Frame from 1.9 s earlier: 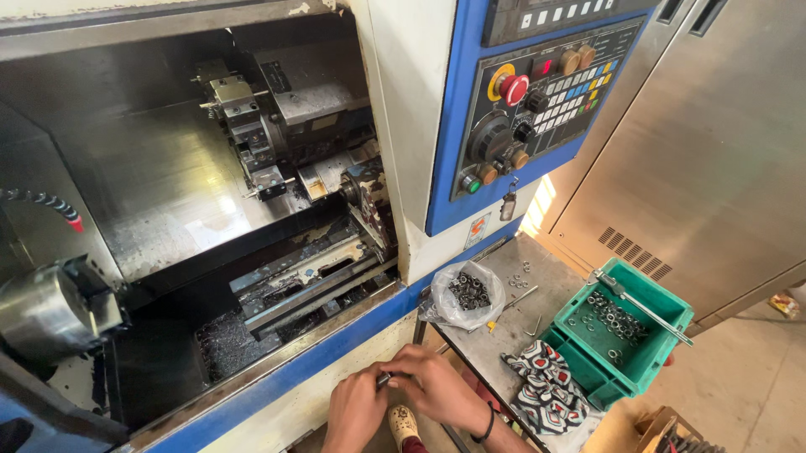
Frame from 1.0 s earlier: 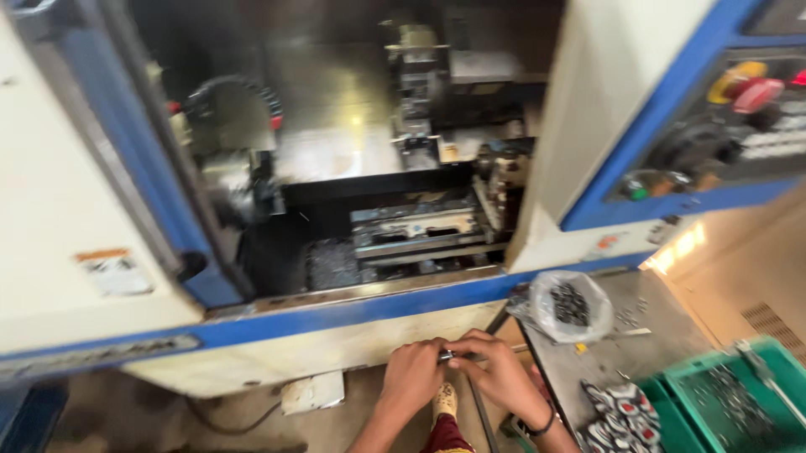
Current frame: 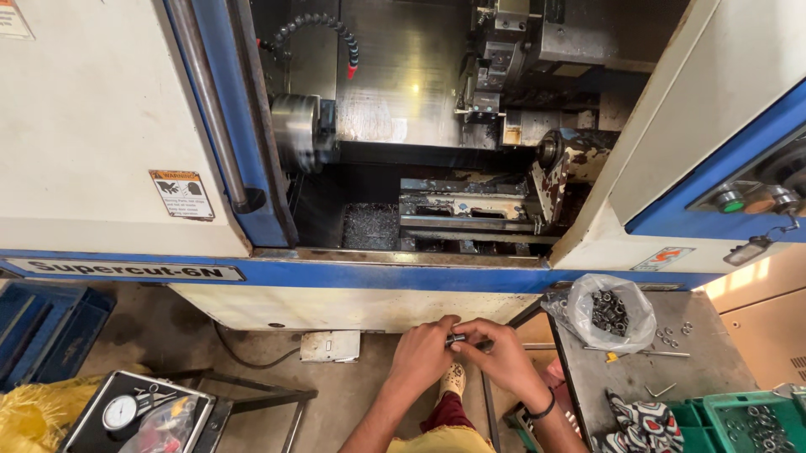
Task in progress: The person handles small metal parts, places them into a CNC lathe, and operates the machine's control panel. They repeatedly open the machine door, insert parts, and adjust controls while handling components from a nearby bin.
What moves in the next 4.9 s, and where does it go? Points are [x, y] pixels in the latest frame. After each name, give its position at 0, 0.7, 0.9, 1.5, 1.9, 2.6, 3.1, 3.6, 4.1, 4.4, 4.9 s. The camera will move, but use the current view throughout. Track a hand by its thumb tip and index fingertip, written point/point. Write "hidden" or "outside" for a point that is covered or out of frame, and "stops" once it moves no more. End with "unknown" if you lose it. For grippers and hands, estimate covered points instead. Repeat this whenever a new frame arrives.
small cylindrical metal part: [455, 338] [436, 339] [418, 326] [340, 280] [331, 235] [329, 220] stops
left hand: [450, 346]/[454, 322] [436, 345]/[437, 314] [425, 326]/[420, 305] [361, 268]/[348, 268] [349, 221]/[337, 224] [347, 211]/[336, 211] stops
right hand: [455, 348]/[455, 331] [435, 346]/[434, 330] [438, 333]/[437, 307] [381, 253]/[379, 242] [365, 198]/[359, 164] [362, 190]/[358, 154] [349, 196]/[342, 156] [343, 203]/[337, 165] [346, 209]/[338, 173] [339, 199]/[336, 163] [342, 207]/[338, 168]

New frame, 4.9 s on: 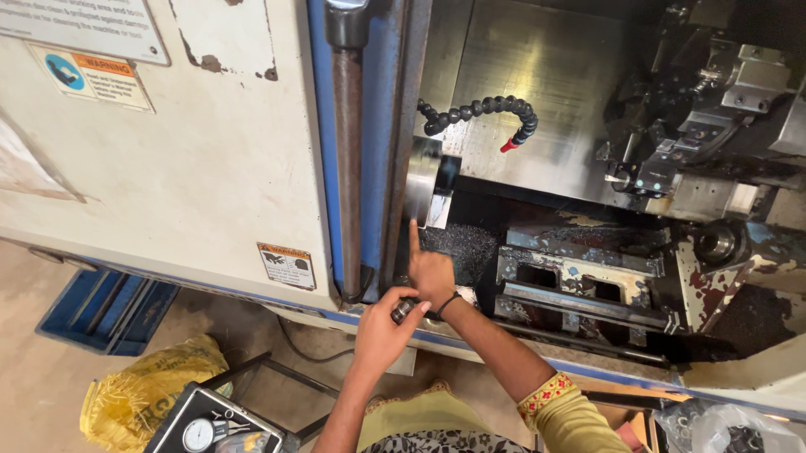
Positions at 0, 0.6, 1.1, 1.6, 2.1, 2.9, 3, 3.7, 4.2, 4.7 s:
small cylindrical metal part: [402, 310] [408, 311] [407, 313] [408, 315] [407, 315] [409, 320] [412, 315] [432, 316] [500, 367] [577, 439]
left hand: [426, 305]/[413, 297] [432, 307]/[420, 298] [430, 307]/[418, 299] [431, 310]/[419, 300] [430, 312]/[418, 302] [433, 317]/[420, 307] [436, 310]/[423, 301] [458, 317]/[447, 305] [527, 382]/[520, 362] outside/[604, 429]
right hand: [416, 262]/[419, 219] [429, 262]/[440, 218] [432, 258]/[444, 217] [431, 249]/[440, 210] [430, 245]/[439, 211] [435, 229]/[445, 192] [438, 237]/[449, 194] [514, 289]/[509, 274] [554, 396]/[597, 355] outside

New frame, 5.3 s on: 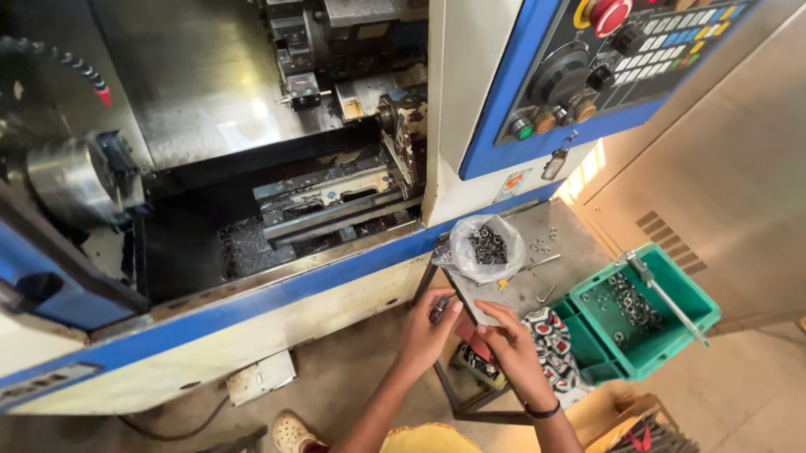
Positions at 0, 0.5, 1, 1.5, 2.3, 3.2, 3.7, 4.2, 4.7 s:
small cylindrical metal part: [438, 310] [382, 295] [268, 231] [257, 208] [258, 167] [260, 166] [253, 156] [240, 120] [244, 125]
left hand: [457, 305]/[450, 293] [403, 285]/[395, 276] [286, 217]/[284, 215] [272, 195]/[271, 195] [270, 155]/[271, 156] [271, 154]/[272, 157] [266, 143]/[263, 145] [254, 103]/[251, 103] [256, 110]/[254, 111]
right hand: [482, 331]/[476, 307] [432, 299]/[419, 277] [305, 130]/[300, 127] [273, 18]/outside [244, 12]/[244, 3] outside outside outside outside

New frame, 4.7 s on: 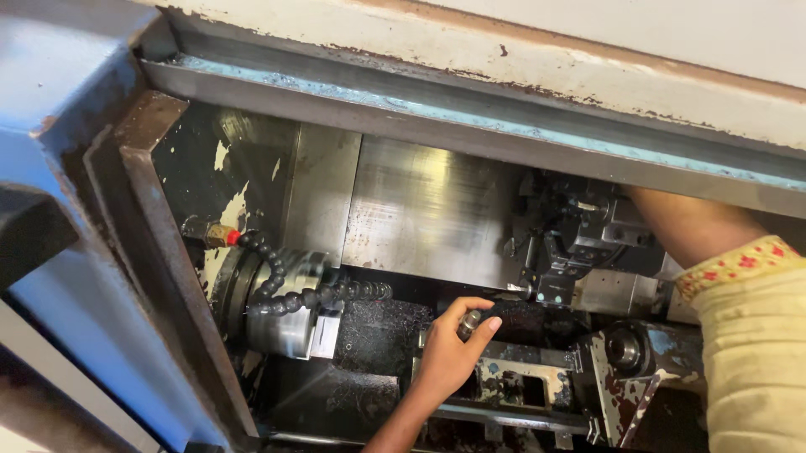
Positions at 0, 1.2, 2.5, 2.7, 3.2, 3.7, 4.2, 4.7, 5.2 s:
small cylindrical metal part: [471, 323] outside outside outside outside outside outside outside outside
left hand: [497, 321]/[488, 307] outside outside outside outside outside outside outside outside
right hand: [531, 132]/[536, 125] outside outside outside outside outside outside outside outside

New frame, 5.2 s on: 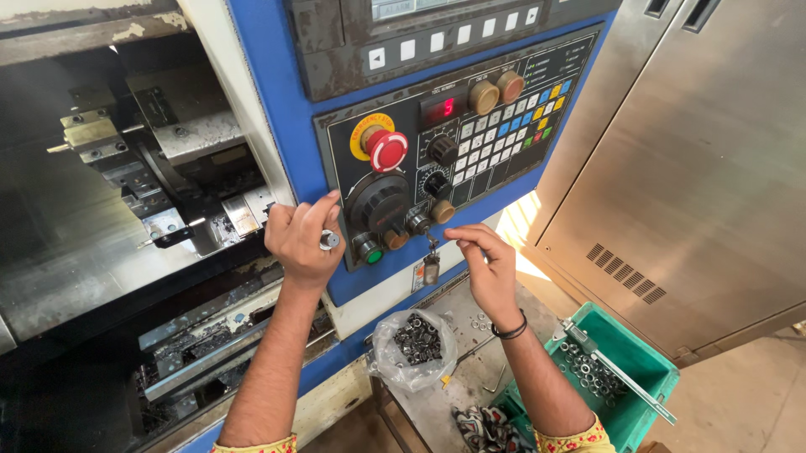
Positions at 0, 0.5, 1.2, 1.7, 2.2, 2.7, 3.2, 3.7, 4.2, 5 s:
small cylindrical metal part: [327, 240] [327, 240] [330, 239] [336, 233] [335, 241] [333, 242] [332, 277] [298, 319] [307, 328] [319, 330]
left hand: [335, 198]/[335, 192] [335, 198]/[334, 191] [336, 201]/[336, 192] [343, 197]/[339, 186] [342, 204]/[337, 195] [340, 208]/[336, 197] [339, 243]/[338, 235] [307, 287]/[305, 281] [318, 299]/[318, 292] [330, 303]/[334, 297]
right hand: [466, 243]/[450, 233] [465, 235]/[452, 230] [585, 23]/outside [523, 144]/[508, 145] [458, 248]/[460, 210] [455, 254]/[449, 236] [447, 251]/[444, 228] [439, 249]/[440, 215] [455, 247]/[443, 215] [454, 253]/[443, 213]

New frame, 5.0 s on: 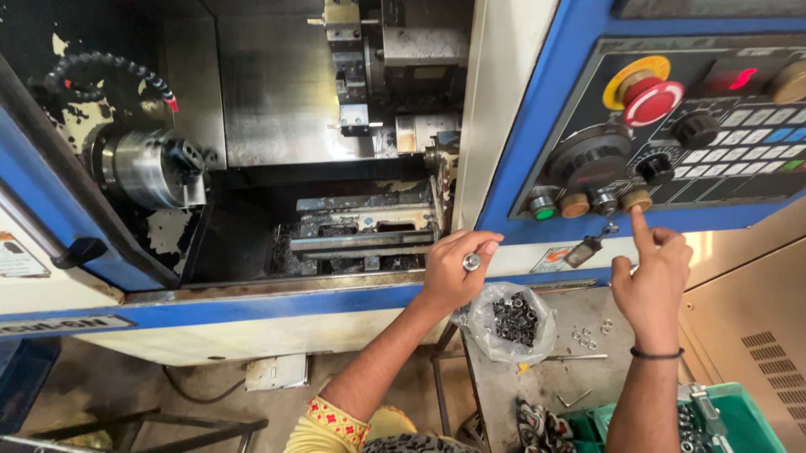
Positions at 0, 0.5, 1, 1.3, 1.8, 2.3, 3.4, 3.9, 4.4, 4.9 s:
small cylindrical metal part: [471, 262] [471, 264] [486, 267] [496, 269] [511, 271] [511, 272] [535, 292] [539, 302] [533, 302] [508, 269]
left hand: [494, 243]/[497, 239] [495, 245]/[499, 242] [511, 251]/[513, 245] [525, 256]/[528, 249] [540, 259]/[544, 253] [538, 264]/[543, 258] [567, 283]/[569, 279] [569, 294]/[571, 290] [563, 295]/[564, 291] [538, 267]/[545, 273]
right hand: [623, 260]/[635, 213] [617, 259]/[636, 207] [620, 264]/[645, 220] [614, 263]/[640, 219] [614, 262]/[637, 212] [635, 260]/[661, 208] [734, 219]/[724, 199] [636, 257]/[642, 216] [630, 262]/[644, 215] [582, 275]/[588, 240]

